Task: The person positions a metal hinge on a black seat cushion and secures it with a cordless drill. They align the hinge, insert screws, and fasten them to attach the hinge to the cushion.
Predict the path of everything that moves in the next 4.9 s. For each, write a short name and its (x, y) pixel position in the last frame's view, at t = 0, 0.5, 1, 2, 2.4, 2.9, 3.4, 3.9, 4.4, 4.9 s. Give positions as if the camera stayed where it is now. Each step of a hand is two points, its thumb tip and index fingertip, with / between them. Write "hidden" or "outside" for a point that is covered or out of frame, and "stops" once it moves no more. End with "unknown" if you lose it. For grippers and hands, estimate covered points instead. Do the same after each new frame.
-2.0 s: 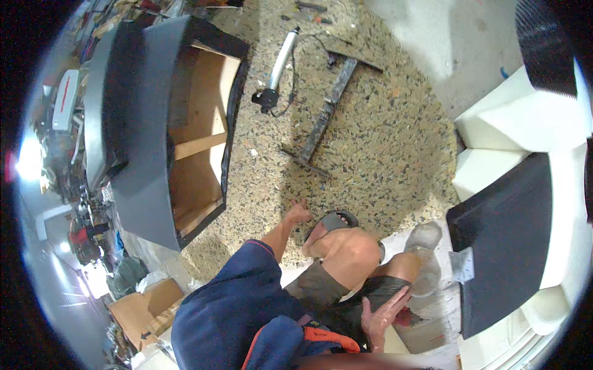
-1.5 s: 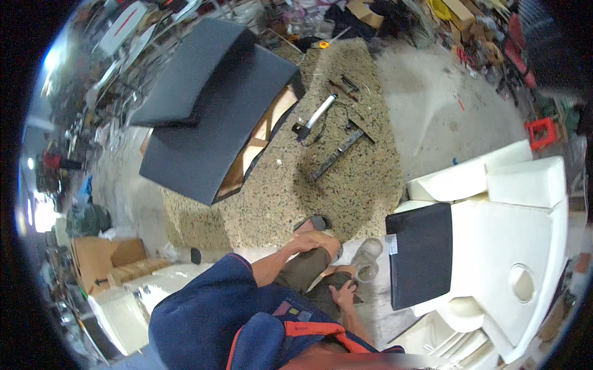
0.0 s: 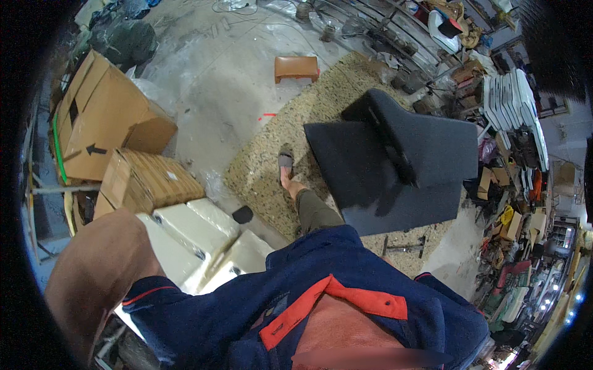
right hand: (373, 258)/(371, 259) (325, 92)/(324, 94) (269, 100)/(269, 105) (280, 19)/(280, 24) (265, 26)/(263, 31) (284, 18)/(281, 22) (284, 19)/(282, 24) (284, 19)/(282, 23) (279, 27)/(277, 31) (294, 32)/(292, 33)

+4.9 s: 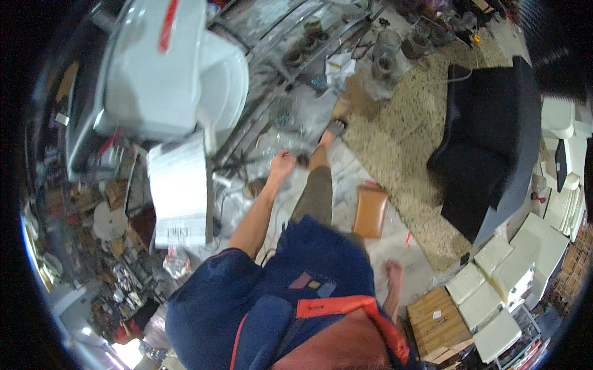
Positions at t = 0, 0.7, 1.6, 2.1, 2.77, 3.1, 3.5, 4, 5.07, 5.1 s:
small clear plastic jar of screws: hidden (294, 59) (329, 76) (406, 268) (474, 322) (519, 301) (549, 266) (561, 229) (537, 212) (536, 211)
left hand: (293, 160)/(290, 152) (304, 62)/(300, 60) (322, 78)/(322, 80) (406, 272)/(412, 258) (469, 334)/(474, 328) (515, 311)/(519, 306) (552, 270)/(552, 266) (572, 211)/(572, 205) (551, 158)/(547, 155) (551, 157)/(547, 154)
right hand: (388, 263)/(386, 263) (375, 269)/(369, 278) (315, 293)/(312, 291) (313, 312)/(312, 310) (427, 341)/(426, 338) (488, 317)/(488, 315) (543, 278)/(545, 273) (562, 234)/(561, 233) (538, 211)/(537, 211) (537, 210)/(537, 210)

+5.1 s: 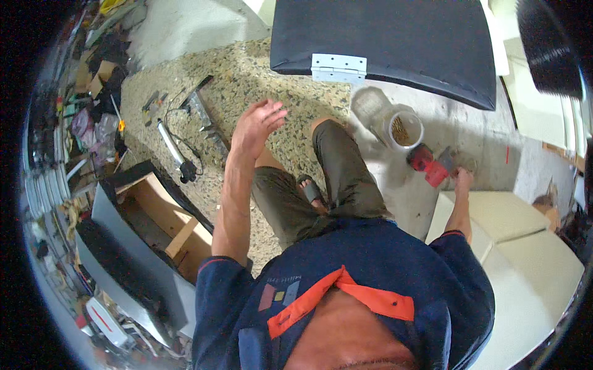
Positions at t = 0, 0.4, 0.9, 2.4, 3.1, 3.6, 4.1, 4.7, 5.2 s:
left hand: (267, 105)/(271, 101) (282, 145)/(287, 138) (312, 112)/(318, 109) (335, 62)/(328, 70) (333, 58)/(330, 58) (336, 59)/(335, 65) (334, 61)/(331, 64) (331, 63)/(328, 70) (336, 68)/(336, 76)
right hand: (461, 167)/(460, 167) (460, 162)/(458, 160) (454, 157)/(453, 158) (460, 146)/(459, 148) (464, 139)/(462, 143) (462, 142)/(461, 146) (461, 145)/(458, 148) (376, 92)/(373, 76) (370, 83)/(363, 72)

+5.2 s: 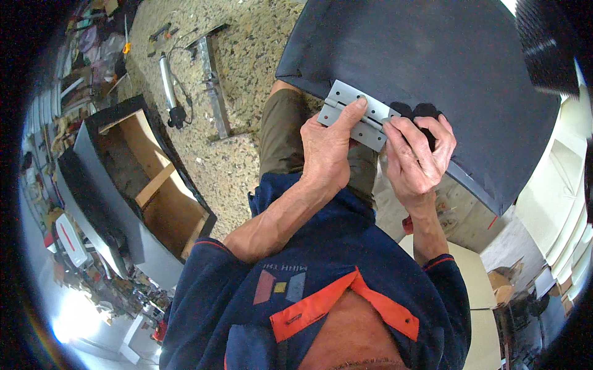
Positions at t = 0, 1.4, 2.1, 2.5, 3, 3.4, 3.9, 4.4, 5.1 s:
silver metal hinge: (359, 116) (359, 119) (359, 118) (359, 118) (357, 111) (358, 107) (362, 104) (368, 106) (375, 106)
red cordless drill: (409, 225) (409, 225) (409, 225) (409, 225) (414, 212) (417, 208) (433, 247) (461, 215) (473, 202)
brass screw: hidden hidden hidden hidden (451, 205) (453, 202) (463, 210) (428, 120) (415, 119)
left hand: (361, 102)/(357, 105) (363, 104)/(355, 105) (356, 104)/(351, 100) (356, 98)/(349, 100) (356, 93)/(349, 81) (360, 89)/(360, 84) (365, 87)/(360, 83) (371, 89)/(362, 86) (377, 95)/(366, 85)
right hand: (391, 137)/(389, 126) (392, 145)/(386, 130) (408, 152)/(418, 142) (390, 187)/(399, 189) (400, 206)/(412, 207) (417, 193)/(427, 196) (424, 235)/(435, 229) (432, 213)/(443, 200) (441, 209)/(451, 200)

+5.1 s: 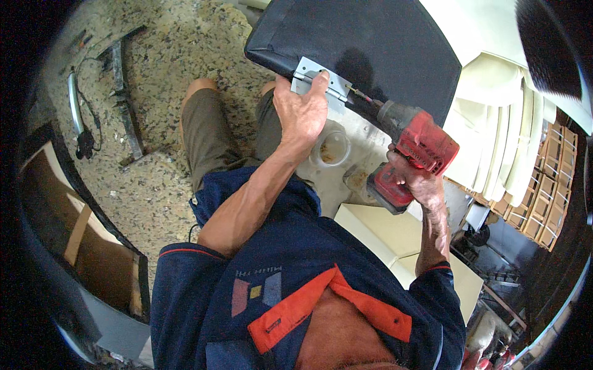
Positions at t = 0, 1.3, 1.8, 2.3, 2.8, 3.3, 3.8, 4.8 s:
red cordless drill: (413, 145) (411, 100) (410, 96) (466, 131) (365, 216) (331, 198) stops
left hand: (322, 75)/(308, 69) (324, 77)/(309, 73) (327, 80)/(307, 78) (302, 88)/(299, 88) (259, 56)/(265, 64) (267, 74)/(263, 72) (265, 78)/(270, 76) (293, 84)/(287, 57)
right hand: (392, 156)/(397, 148) (418, 124)/(408, 102) (425, 122)/(417, 98) (433, 148)/(438, 133) (351, 207)/(357, 202) (324, 189)/(330, 187) (364, 202)/(367, 199) (364, 171)/(365, 168)

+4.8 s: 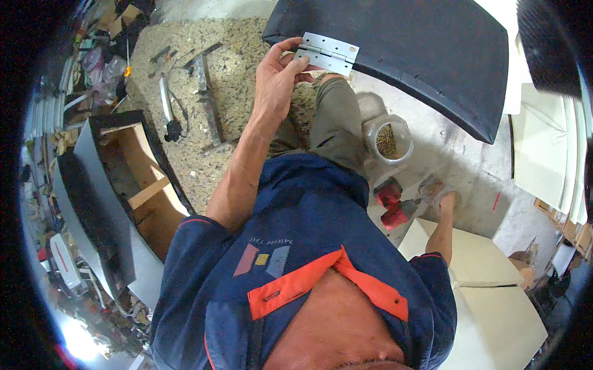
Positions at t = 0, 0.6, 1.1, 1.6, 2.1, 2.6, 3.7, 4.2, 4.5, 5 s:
silver metal hinge: (327, 54) (330, 53) (330, 53) (330, 53) (330, 53) (330, 53) (330, 54) (331, 62) (334, 65) (335, 67)
red cordless drill: (396, 205) (396, 205) (396, 205) (396, 205) (396, 205) (397, 206) (439, 208) (433, 179) (437, 159) (437, 142)
brass screw: hidden hidden (435, 187) (434, 188) hidden hidden (446, 146) (397, 105) (394, 102) (381, 103)
left hand: (306, 59)/(301, 41) (300, 53)/(306, 51) (297, 56)/(299, 50) (297, 56)/(301, 49) (298, 57)/(302, 50) (307, 53)/(315, 51) (306, 52)/(316, 51) (306, 76)/(304, 69) (314, 77)/(314, 74) (321, 76)/(323, 74)
right hand: (448, 188)/(450, 186) (470, 192)/(473, 190) (437, 187)/(434, 191) (436, 186)/(432, 190) (434, 189)/(431, 190) (417, 213)/(418, 209) (418, 197)/(429, 189) (407, 169)/(417, 161) (413, 165)/(424, 155) (416, 162)/(430, 146)

